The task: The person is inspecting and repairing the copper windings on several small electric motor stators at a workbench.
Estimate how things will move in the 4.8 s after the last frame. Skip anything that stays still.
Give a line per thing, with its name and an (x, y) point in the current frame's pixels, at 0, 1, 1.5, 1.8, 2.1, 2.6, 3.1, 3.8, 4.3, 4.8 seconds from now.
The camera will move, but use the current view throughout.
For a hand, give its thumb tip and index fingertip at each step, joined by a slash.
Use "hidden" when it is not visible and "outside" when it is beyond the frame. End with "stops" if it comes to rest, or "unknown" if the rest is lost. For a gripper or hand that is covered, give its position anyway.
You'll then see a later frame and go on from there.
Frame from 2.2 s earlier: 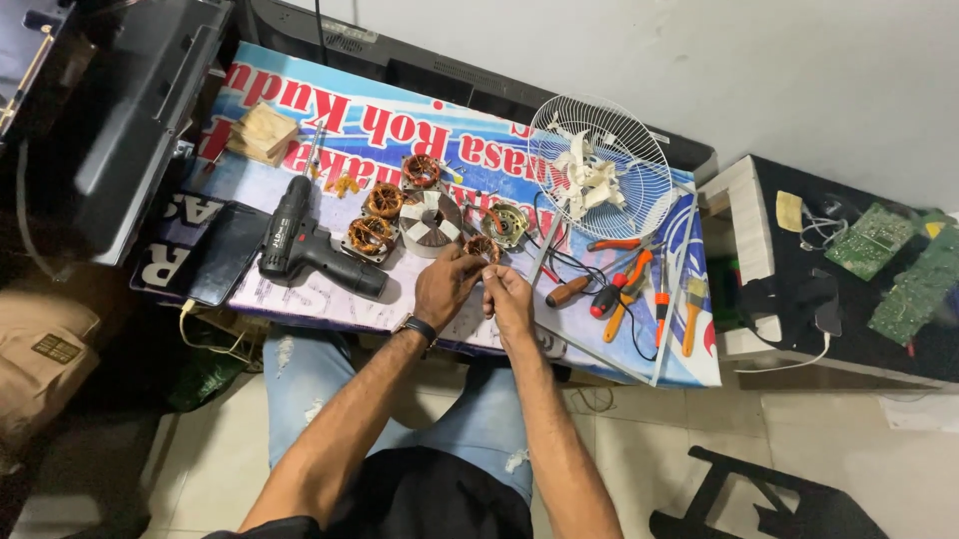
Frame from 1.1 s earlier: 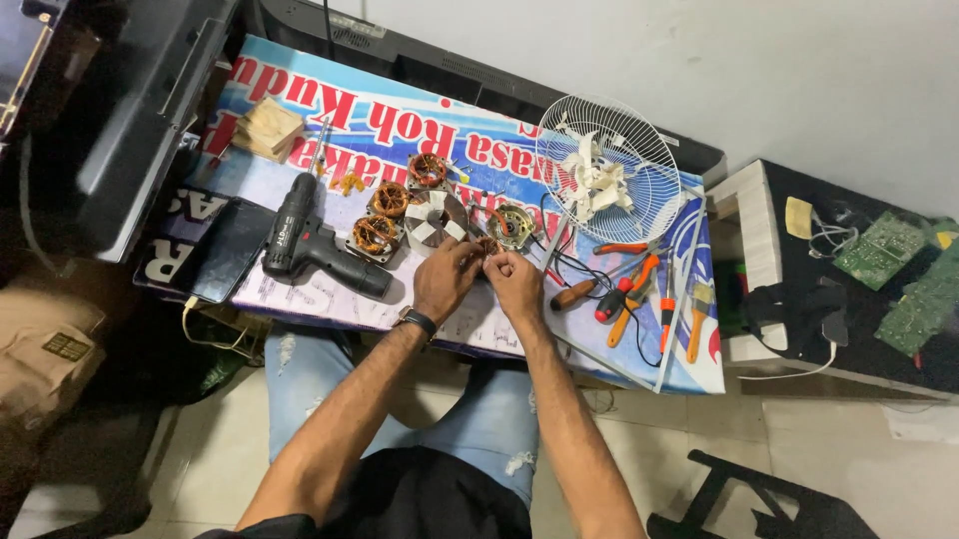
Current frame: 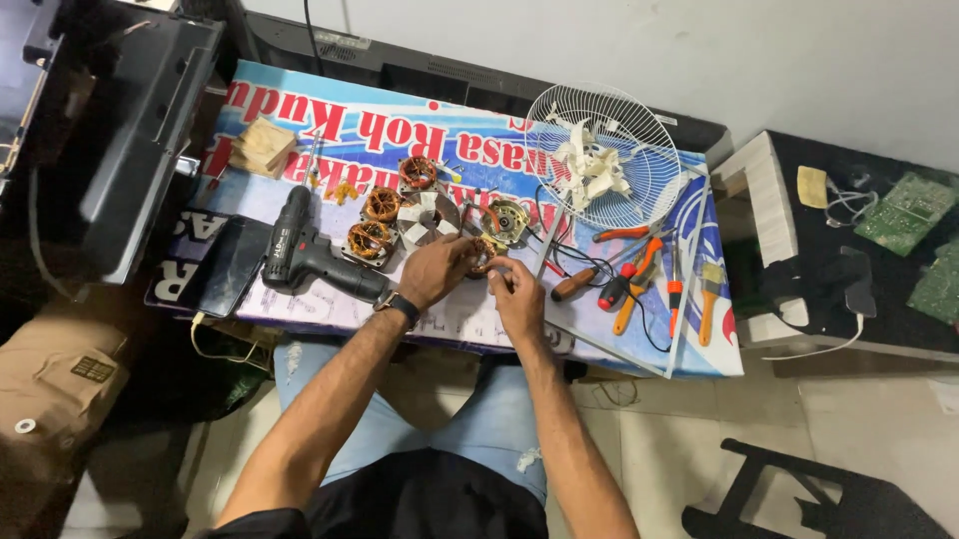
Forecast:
right hand: (494, 273)/(491, 262) (488, 291)/(483, 287) (488, 290)/(483, 284) (490, 270)/(492, 259) (488, 253)/(488, 250) (496, 255)/(496, 251) (494, 255)/(495, 244) (496, 256)/(494, 250) (491, 254)/(490, 248) (495, 260)/(492, 256)

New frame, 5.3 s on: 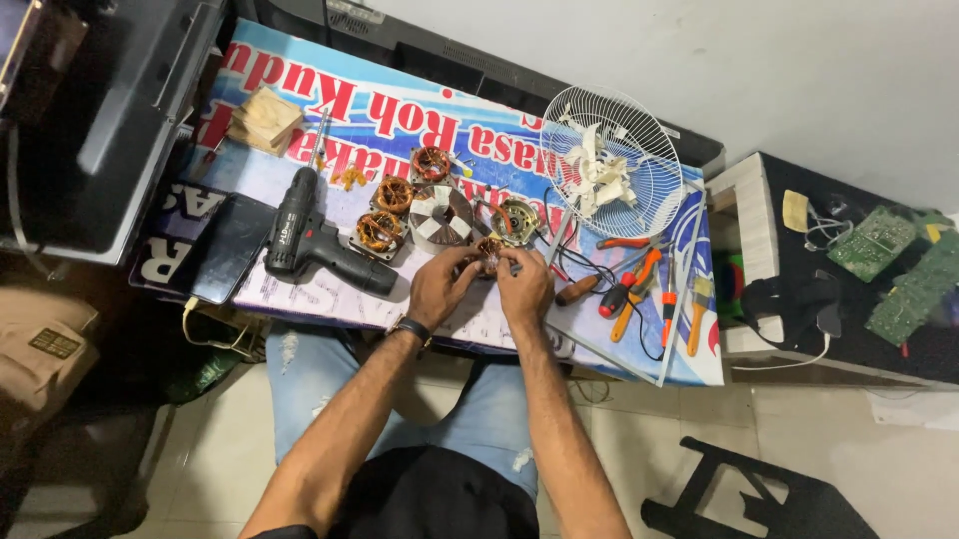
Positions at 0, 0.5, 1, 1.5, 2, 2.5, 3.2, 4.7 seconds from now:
left hand: (480, 264)/(478, 254) (494, 253)/(492, 252) (492, 259)/(491, 257) (466, 282)/(472, 251) (463, 281)/(469, 253) (462, 281)/(470, 257) (472, 262)/(479, 255) (477, 231)/(480, 221)

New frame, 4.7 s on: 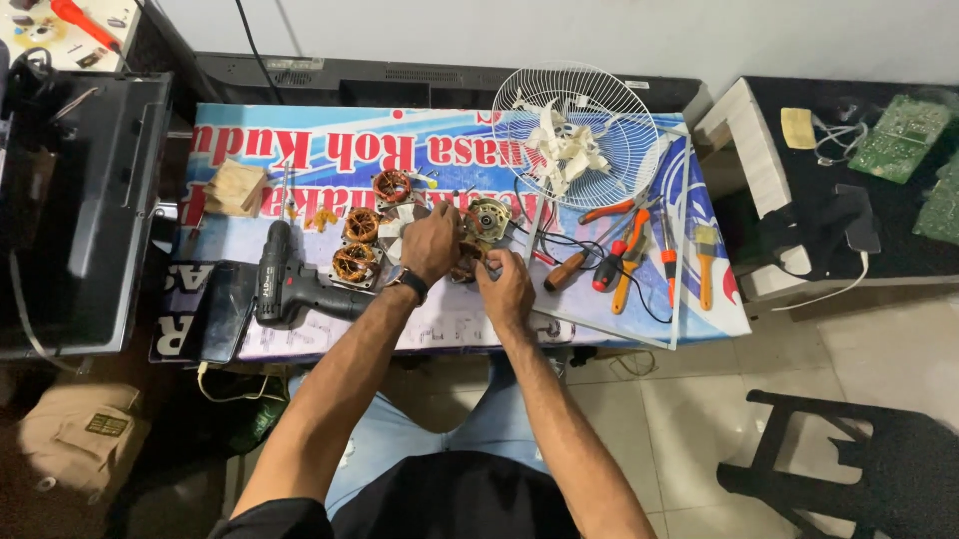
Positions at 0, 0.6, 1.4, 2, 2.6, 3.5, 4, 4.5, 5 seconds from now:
left hand: (451, 237)/(452, 227) (452, 238)/(449, 235) (449, 307)/(446, 306) stops
right hand: (476, 266)/(489, 260) (497, 283)/(499, 271) (510, 298)/(502, 298) (507, 300)/(499, 302) (508, 302)/(499, 303) stops

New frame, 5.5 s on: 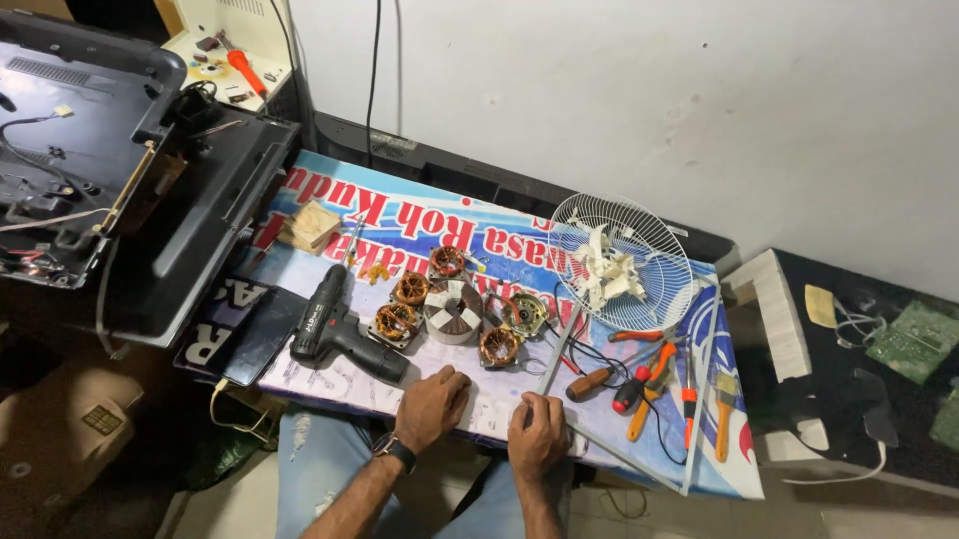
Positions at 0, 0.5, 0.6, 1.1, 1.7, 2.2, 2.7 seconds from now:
left hand: (466, 389)/(462, 386) (467, 392)/(465, 387) (468, 391)/(464, 386) (466, 394)/(463, 385) (474, 380)/(474, 364) (493, 392)/(494, 391) (491, 374)/(487, 351)

